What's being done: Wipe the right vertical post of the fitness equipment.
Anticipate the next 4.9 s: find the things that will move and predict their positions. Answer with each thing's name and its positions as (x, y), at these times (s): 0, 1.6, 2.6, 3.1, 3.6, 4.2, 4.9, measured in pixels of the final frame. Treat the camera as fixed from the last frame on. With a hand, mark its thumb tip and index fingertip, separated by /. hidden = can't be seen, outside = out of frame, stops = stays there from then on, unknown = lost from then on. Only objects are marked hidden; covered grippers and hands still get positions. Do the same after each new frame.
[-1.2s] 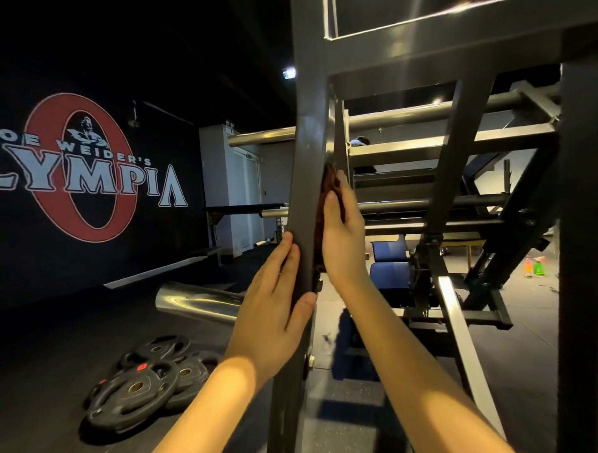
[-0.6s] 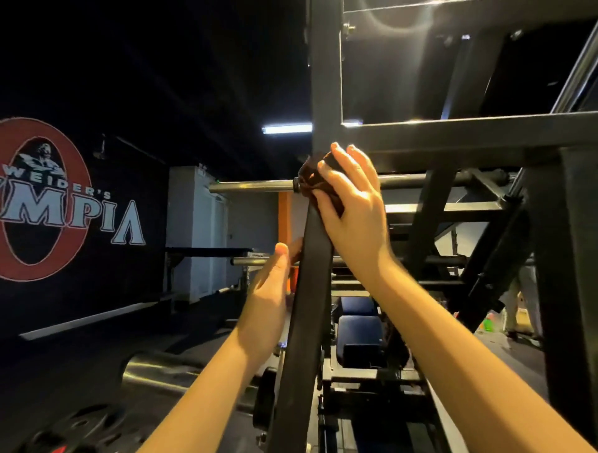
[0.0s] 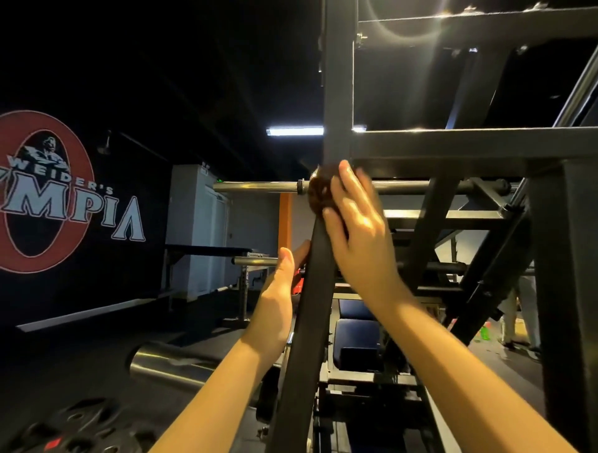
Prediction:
dark red cleaning cloth: (322, 191) (311, 342) (295, 365) (294, 382) (295, 408) (291, 441) outside
left hand: (290, 252)/(317, 247) (282, 378)/(295, 344) (258, 410)/(260, 372) (257, 406)/(260, 365) (261, 410)/(262, 362) (262, 411)/(264, 363) (262, 421)/(272, 372)
right hand: (329, 204)/(334, 182) (302, 333)/(315, 312) (293, 366)/(305, 349) (292, 380)/(306, 363) (292, 400)/(303, 386) (290, 434)/(305, 417) outside

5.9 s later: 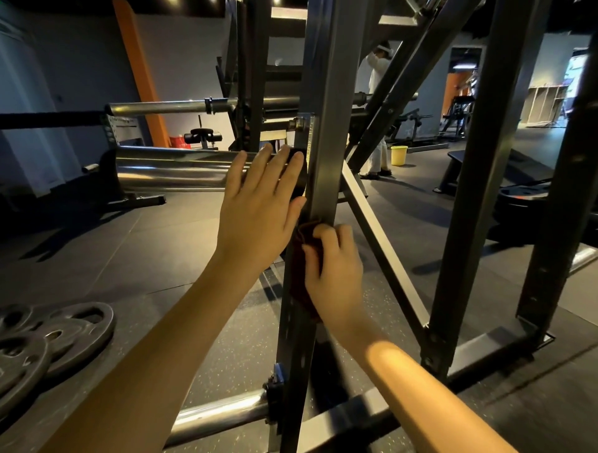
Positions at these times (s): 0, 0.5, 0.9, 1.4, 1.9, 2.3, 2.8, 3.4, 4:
dark red cleaning cloth: (306, 257) (310, 256) (312, 257) (319, 275) (313, 301) (308, 308) (308, 350) (309, 344) (311, 345)
left hand: (300, 189)/(289, 152) (299, 189)/(289, 152) (298, 187)/(290, 151) (297, 188)/(290, 150) (297, 191)/(290, 153) (294, 223)/(287, 183) (286, 418)/(280, 377) (286, 408)/(278, 366) (287, 402)/(279, 366)
right hand: (308, 249)/(312, 236) (313, 246)/(317, 231) (312, 246)/(317, 233) (317, 268)/(320, 254) (308, 296)/(314, 284) (303, 306)/(308, 292) (302, 349)/(307, 337) (306, 339)/(312, 326) (308, 342)/(314, 330)

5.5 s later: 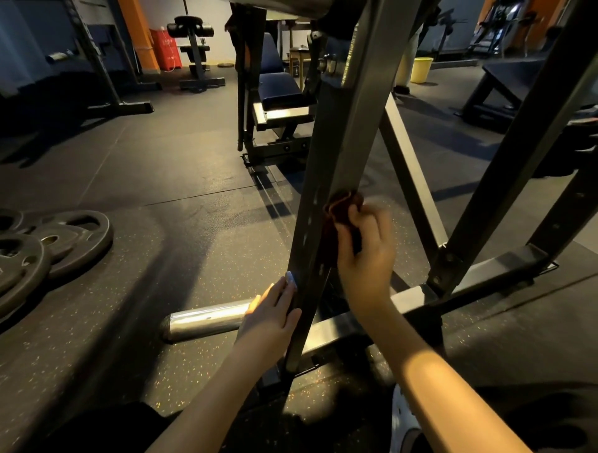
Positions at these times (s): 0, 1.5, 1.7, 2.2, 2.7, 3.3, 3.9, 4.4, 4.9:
dark red cleaning cloth: (340, 222) (329, 252) (321, 275) (319, 286) (321, 285) (316, 261) (314, 279) (318, 266) (320, 263)
right hand: (340, 226)/(344, 215) (328, 252)/(332, 245) (317, 272)/(324, 266) (314, 287)/(320, 279) (318, 285)/(322, 277) (317, 263)/(320, 265) (314, 278)/(318, 273) (315, 264)/(323, 258) (316, 263)/(324, 257)

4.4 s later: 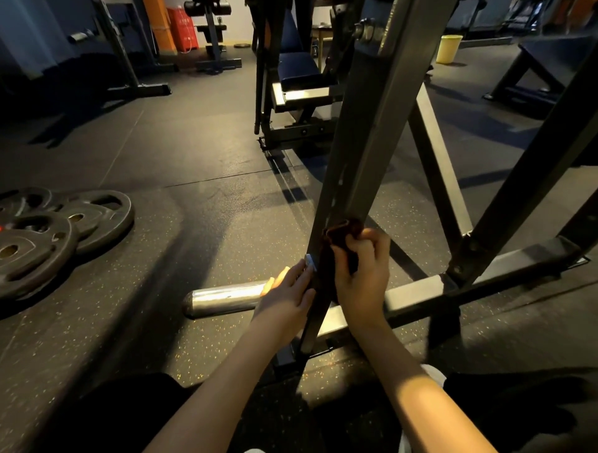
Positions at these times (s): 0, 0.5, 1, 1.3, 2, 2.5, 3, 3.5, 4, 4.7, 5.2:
dark red cleaning cloth: (341, 248) (343, 246) (335, 253) (332, 270) outside outside outside outside outside outside outside
left hand: (313, 287)/(312, 259) (312, 286)/(311, 259) (312, 283)/(313, 259) (314, 285)/(314, 258) outside outside outside outside outside outside outside
right hand: (338, 247)/(346, 240) (339, 245)/(347, 239) (334, 251)/(344, 243) (328, 270)/(337, 260) outside outside outside outside outside outside outside

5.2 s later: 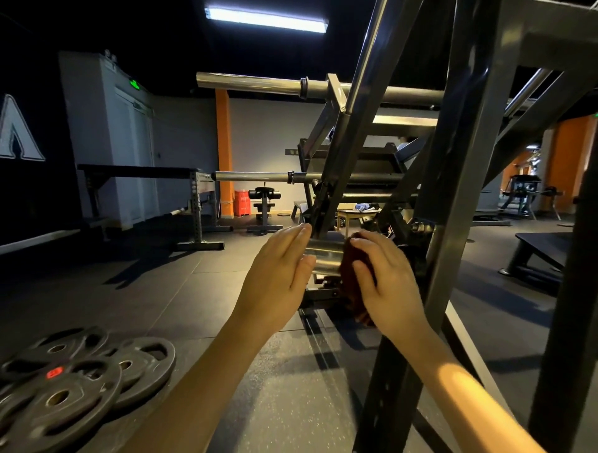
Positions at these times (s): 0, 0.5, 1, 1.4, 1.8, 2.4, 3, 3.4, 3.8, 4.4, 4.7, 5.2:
dark red cleaning cloth: (354, 271) (358, 260) (354, 261) (371, 271) (371, 275) (342, 257) (318, 265) (312, 261) (333, 260) (317, 263) (339, 427) outside
left hand: (308, 248)/(307, 215) (308, 250)/(307, 219) (309, 254)/(307, 220) (309, 255)/(308, 224) (314, 253)/(309, 222) (314, 254)/(311, 220) (294, 256)/(294, 220) (301, 254)/(297, 224) (296, 254)/(294, 223) (293, 262)/(287, 227) (288, 412)/(289, 386) outside
right hand: (356, 260)/(351, 239) (354, 262)/(359, 241) (350, 262)/(352, 237) (372, 271)/(380, 240) (374, 273)/(381, 241) (343, 254)/(341, 232) (320, 262)/(324, 233) (314, 263)/(317, 235) (333, 265)/(336, 240) (321, 274)/(317, 248) (335, 408)/(327, 392) outside

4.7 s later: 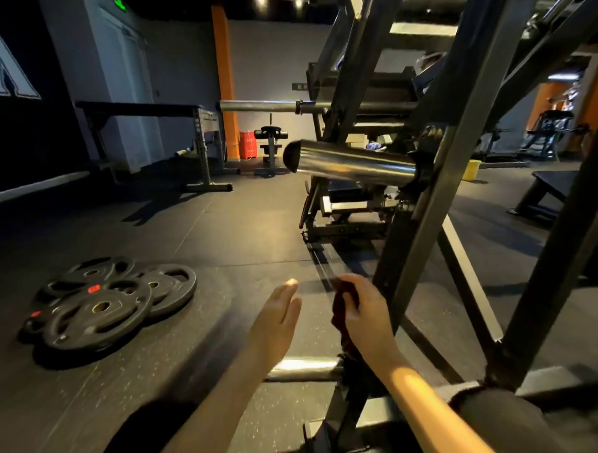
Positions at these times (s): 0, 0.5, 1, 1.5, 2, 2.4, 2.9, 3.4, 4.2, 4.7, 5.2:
dark red cleaning cloth: (343, 306) (318, 362) (290, 368) (293, 371) (272, 378) (270, 382) (303, 353) (296, 354) (293, 361) (266, 371) (290, 370)
left hand: (299, 297)/(300, 280) (274, 358)/(272, 341) (271, 359)/(270, 342) (270, 359)/(269, 341) (266, 356)/(267, 343) (265, 353)/(268, 343) (265, 354)/(267, 343) (266, 353)/(267, 342) (261, 353)/(263, 342) (258, 353)/(263, 346) (265, 357)/(262, 344)
right hand: (340, 293)/(333, 281) (315, 353)/(311, 359) (291, 365)/(291, 359) (291, 355)/(295, 357) (274, 368)/(276, 361) (274, 368)/(275, 358) (287, 375)/(288, 359) (284, 377)/(282, 358) (292, 367)/(292, 359) (268, 372)/(269, 353) (293, 375)/(289, 355)

